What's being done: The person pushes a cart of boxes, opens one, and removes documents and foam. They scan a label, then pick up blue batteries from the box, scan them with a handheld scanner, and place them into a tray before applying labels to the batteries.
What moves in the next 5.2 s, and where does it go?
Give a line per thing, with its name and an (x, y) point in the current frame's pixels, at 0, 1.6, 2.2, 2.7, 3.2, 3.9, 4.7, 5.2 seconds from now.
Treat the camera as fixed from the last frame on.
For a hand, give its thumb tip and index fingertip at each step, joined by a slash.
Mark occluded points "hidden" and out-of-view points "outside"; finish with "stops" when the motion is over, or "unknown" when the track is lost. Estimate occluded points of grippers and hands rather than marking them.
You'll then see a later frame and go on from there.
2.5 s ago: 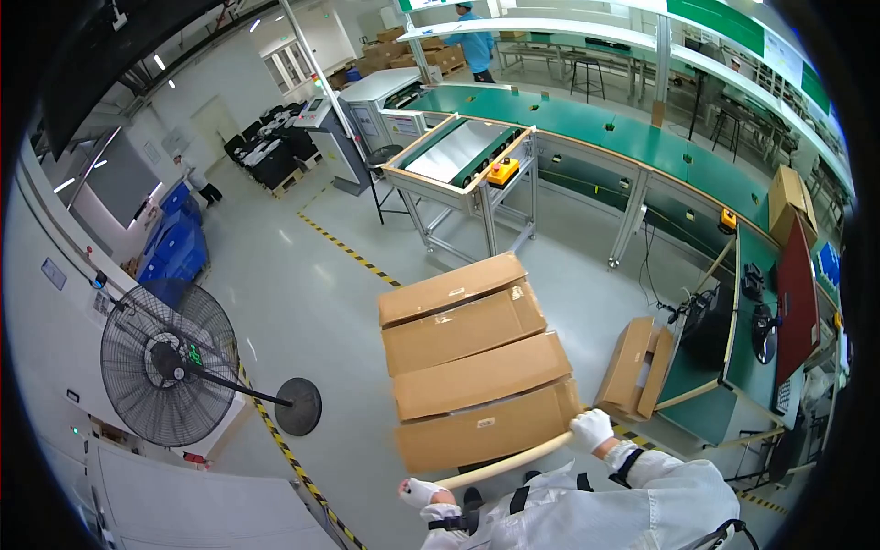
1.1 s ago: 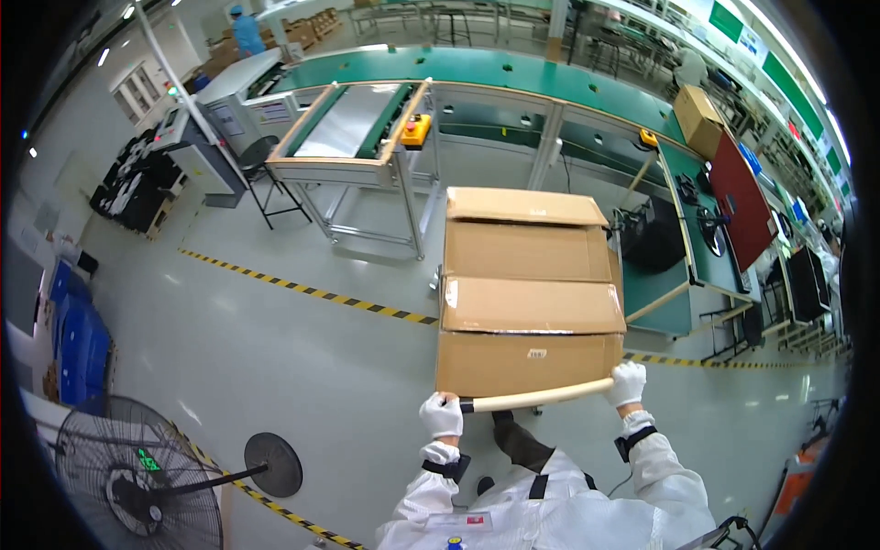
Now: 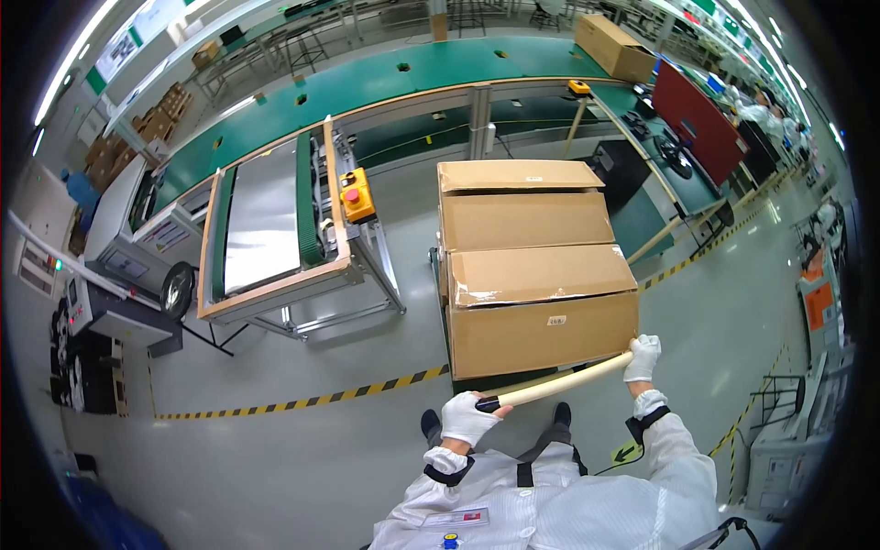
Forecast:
cart loaded with cardboard boxes: (533, 275) (458, 204) stops
left hand: (509, 409)/(484, 401) (526, 359)/(524, 363) (615, 268)/(614, 274) (723, 223)/(720, 223) (728, 194)/(725, 195) (723, 150)/(723, 154) (631, 58)/(623, 60) (662, 68)/(660, 67)
right hand: (632, 344)/(633, 349) (678, 412)/(676, 411) (716, 367)/(713, 368) (762, 311)/(761, 314) (752, 158)/(752, 157) (765, 86)/(760, 81) (683, 70)/(681, 69) (642, 54)/(635, 45)

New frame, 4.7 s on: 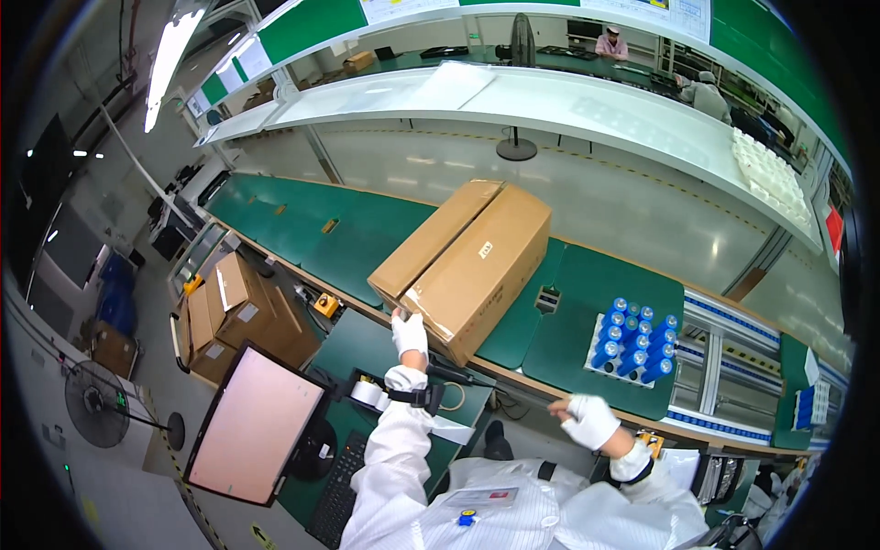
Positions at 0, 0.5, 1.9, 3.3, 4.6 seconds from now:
cardboard box of batteries: (465, 268) (484, 270) (476, 258) (467, 257) (451, 248)
documents in plastic sleeves: hidden (485, 255) (475, 239) (465, 249) (692, 380)
left hand: (424, 310)/(410, 306) (513, 368)/(513, 364) (439, 267)/(431, 261) (454, 323)/(429, 333) (420, 305)/(414, 314)
right hand: (564, 414)/(557, 409) (499, 313)/(526, 283) (509, 238)/(511, 235) (475, 262)/(484, 248) (696, 419)/(699, 415)

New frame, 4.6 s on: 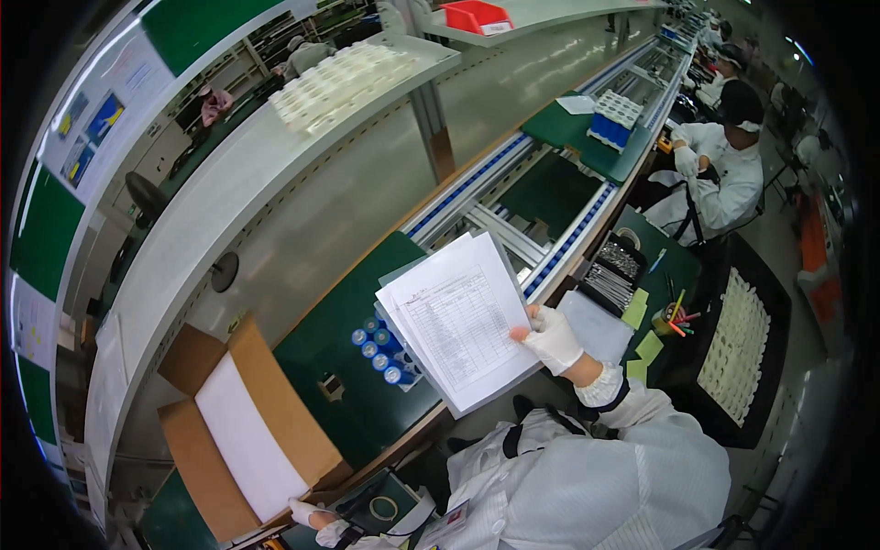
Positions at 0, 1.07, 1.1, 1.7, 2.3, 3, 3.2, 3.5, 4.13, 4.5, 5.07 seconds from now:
documents in plastic sleeves: (461, 323) (600, 356) (601, 362) (619, 376) (639, 367) (588, 329) (591, 328) (578, 329) stops
white foam sheet: (250, 437) (250, 437) (250, 437) (250, 437) (250, 437) (250, 437) (250, 437) (250, 437) (250, 437) (254, 440) (229, 450)
left hand: (288, 499)/(297, 502) (549, 368)/(554, 367) (554, 374)/(558, 376) (596, 392)/(596, 392) (616, 417)/(609, 415) (566, 379)/(568, 387) (532, 384)/(537, 389) (371, 426)/(381, 423) (262, 504)/(259, 499) (267, 488)/(258, 494) (239, 514)/(251, 518)
right hand: (509, 334)/(509, 322) (645, 371)/(641, 368) (640, 379)/(638, 380) (651, 418)/(640, 410) (643, 412)/(646, 402) (620, 360)/(621, 360) (618, 357)/(624, 355) (624, 361)/(633, 352) (497, 382)/(496, 382) (390, 441)/(388, 442) (317, 498)/(326, 496)

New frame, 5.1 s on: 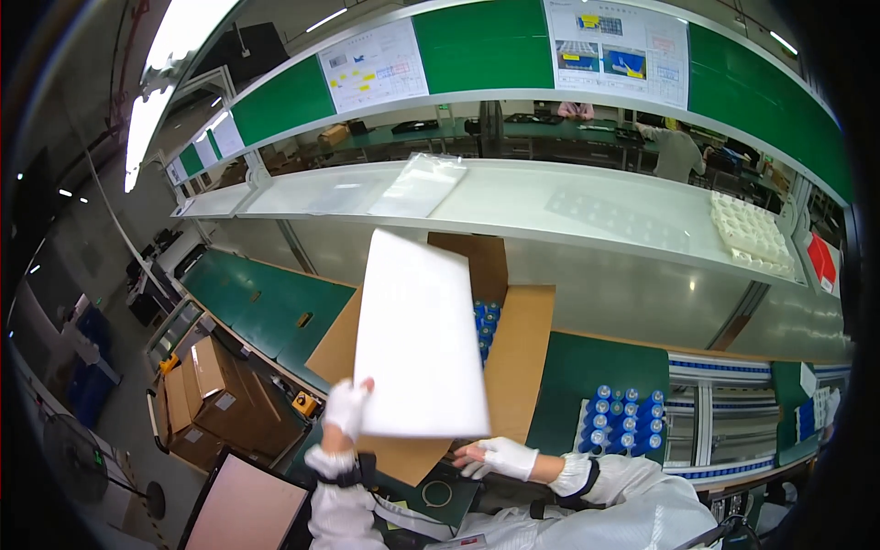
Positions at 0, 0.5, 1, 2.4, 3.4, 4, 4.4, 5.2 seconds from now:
white foam sheet: (419, 341) (452, 246) (574, 170) (575, 198) stops
black handheld barcode scanner: (448, 475) (448, 475) (448, 475) hidden (664, 442) (646, 431) (636, 443) (633, 448)
blue cylindrical battery: hidden hidden hidden hidden hidden hidden (452, 359) (554, 413)
left hand: (373, 384)/(367, 394) (480, 446)/(479, 438) (445, 531)/(453, 527) (440, 448)/(432, 433) (451, 378)/(441, 369) (468, 381)/(458, 370) (465, 376)/(453, 367) (538, 373)/(560, 390)
right hand: (465, 451)/(457, 453) (588, 299)/(603, 268) (697, 188)/(704, 185) (453, 482)/(450, 475) (641, 471)/(645, 457) (628, 458)/(633, 451) (617, 467)/(621, 464) (617, 474)/(619, 458)

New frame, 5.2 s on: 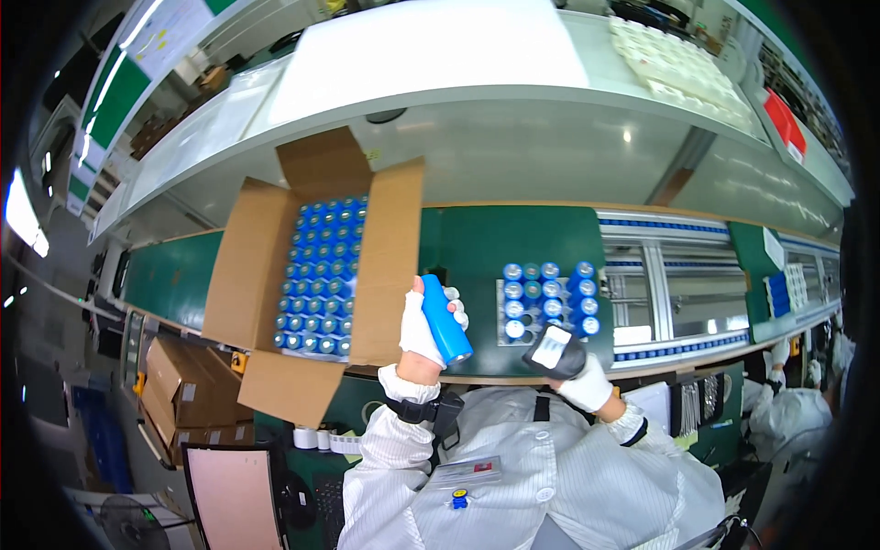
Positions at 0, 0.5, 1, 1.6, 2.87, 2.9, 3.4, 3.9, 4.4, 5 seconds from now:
black handheld barcode scanner: (555, 353) (564, 374) (544, 390) (557, 383) (562, 374) (559, 371) (526, 360) (523, 366) (537, 352) (552, 364)
blue cylindrical battery: (444, 319) (498, 324) (497, 320) (534, 316) stops
blue cylindrical battery: hidden hidden hidden hidden hidden hidden (335, 295) (333, 291) (339, 320) (489, 308)
left hand: (411, 274)/(445, 289) (479, 284)/(500, 298) (498, 287)/(506, 299) (542, 330)/(537, 304) (482, 326)/(470, 318) (450, 319)/(438, 313) (363, 307)/(353, 296) (357, 306)/(345, 297) (297, 317)/(317, 305) (454, 271)/(488, 283)
right hand: (547, 380)/(548, 358) (560, 399)/(562, 382) (555, 401)/(556, 380) (558, 399)/(567, 383) (549, 389)/(554, 372) (548, 387)/(552, 370) (520, 379)/(522, 361) (520, 383)/(522, 365) (530, 374)/(527, 355) (548, 391)/(547, 373)

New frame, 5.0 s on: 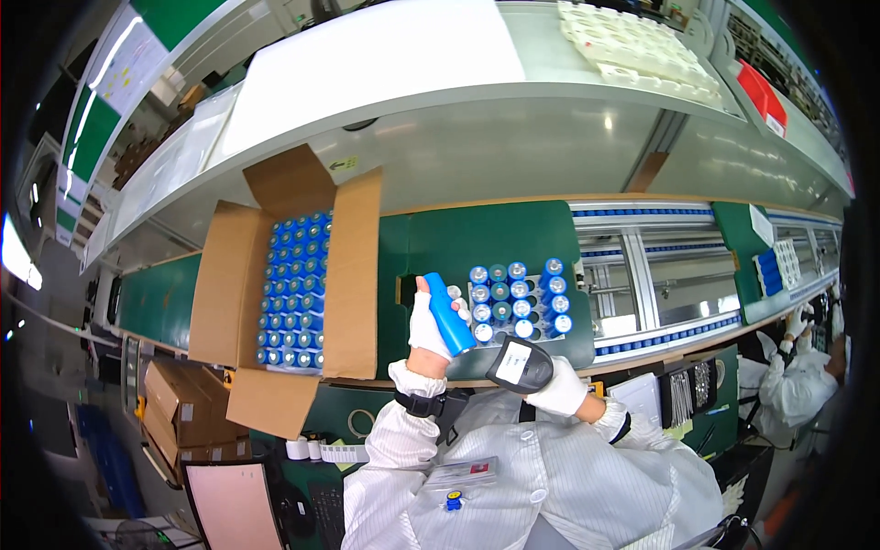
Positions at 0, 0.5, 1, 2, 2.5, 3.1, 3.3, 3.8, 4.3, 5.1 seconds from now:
black handheld barcode scanner: (520, 366) (530, 373) (565, 352) (537, 334) (524, 334) (510, 366) (511, 379) (573, 367) (574, 362) (545, 356)
blue cylindrical battery: (448, 313) (477, 323) (501, 335) (504, 330) (504, 330) (504, 330) (504, 330) (504, 330) hidden hidden
blue cylindrical battery: hidden hidden hidden hidden (307, 332) (366, 321) (447, 310) (529, 273) (517, 267) (504, 273)
left hand: (411, 279)/(447, 288) (474, 289)/(473, 295) (505, 349)/(501, 327) (315, 339)/(307, 334) (328, 337)/(320, 335) (325, 294)/(352, 293) (422, 268)/(441, 282) (535, 263)/(527, 245) (519, 275)/(516, 260) (506, 291)/(498, 263)
right hand: (518, 393)/(516, 374) (526, 393)/(529, 374) (555, 375)/(557, 364) (528, 359)/(529, 347) (515, 361)/(516, 344) (508, 384)/(511, 360) (519, 396)/(525, 372) (563, 383)/(573, 368) (570, 377)/(581, 363) (546, 372)/(558, 362)

